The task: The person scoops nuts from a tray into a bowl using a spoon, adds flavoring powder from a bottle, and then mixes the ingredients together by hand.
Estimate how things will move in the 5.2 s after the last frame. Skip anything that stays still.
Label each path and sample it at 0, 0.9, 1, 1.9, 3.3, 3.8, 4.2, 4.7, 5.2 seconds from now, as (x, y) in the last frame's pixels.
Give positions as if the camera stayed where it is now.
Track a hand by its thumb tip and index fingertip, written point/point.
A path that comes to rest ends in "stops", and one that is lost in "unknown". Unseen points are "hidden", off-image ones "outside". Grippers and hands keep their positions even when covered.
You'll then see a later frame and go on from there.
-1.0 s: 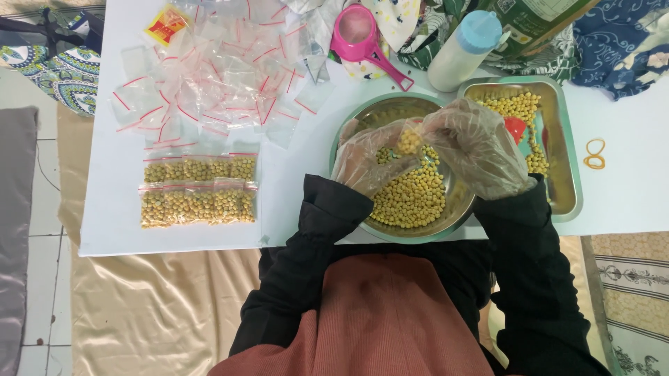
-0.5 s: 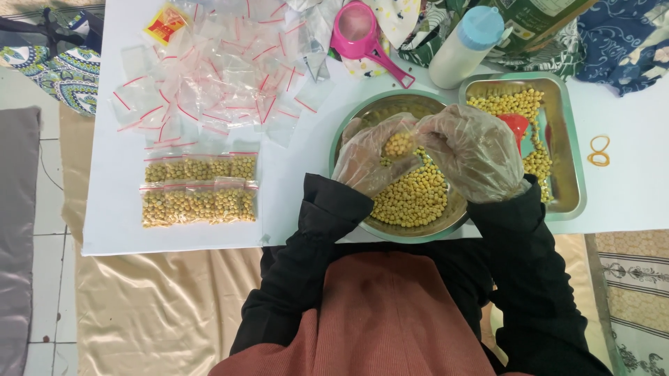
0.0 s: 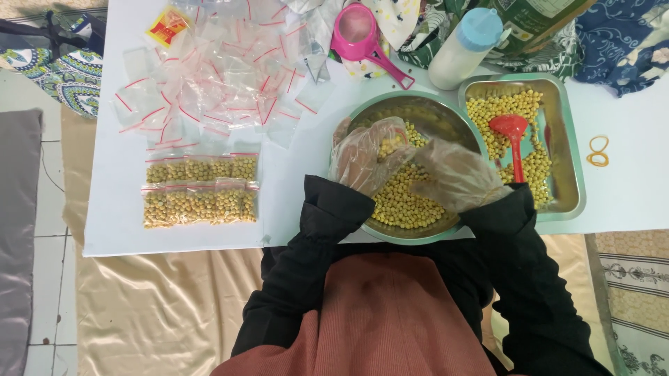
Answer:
small clear zip bag of yellow nuts: (391, 144) (398, 144) (396, 145) (400, 141) (412, 141) (412, 144) (411, 148) stops
left hand: (412, 153)/(398, 127) (417, 156)/(401, 126) (419, 154)/(398, 125) (418, 156)/(406, 126) (401, 137)/(394, 131) (404, 141)/(393, 133) stops
right hand: (411, 177)/(416, 158) (416, 141)/(407, 128) (414, 144)/(409, 132) (419, 139)/(408, 131) (424, 127)/(423, 130) (421, 134)/(422, 133) (418, 137)/(420, 135) (414, 139)/(417, 138) (412, 137)/(421, 130)

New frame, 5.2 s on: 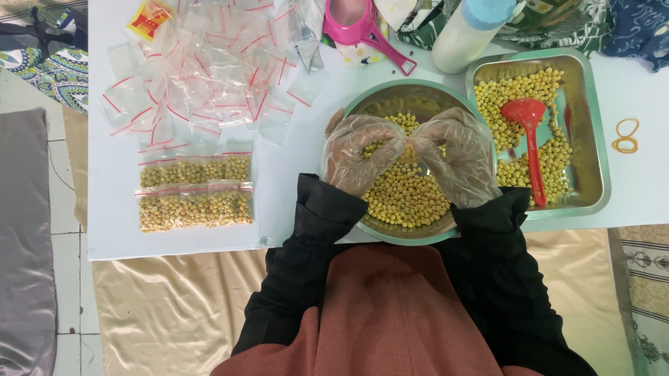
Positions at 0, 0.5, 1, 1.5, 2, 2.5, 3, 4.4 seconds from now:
small clear zip bag of yellow nuts: (409, 150) (412, 151) (411, 142) (409, 141) (407, 139) (407, 143) (407, 142) (313, 162)
left hand: (402, 144)/(390, 138) (405, 145)/(393, 140) (420, 158)/(408, 132) (419, 163)/(407, 134) (415, 156)/(404, 133) (407, 151)/(397, 140) (401, 142)/(394, 136) (289, 193)/(269, 161)
right hand: (408, 137)/(418, 128) (408, 145)/(418, 137) (419, 129)/(419, 133) (423, 129)/(425, 136) (417, 130)/(419, 137) (406, 144)/(409, 142) (405, 141)/(409, 142) (325, 150)/(331, 138)

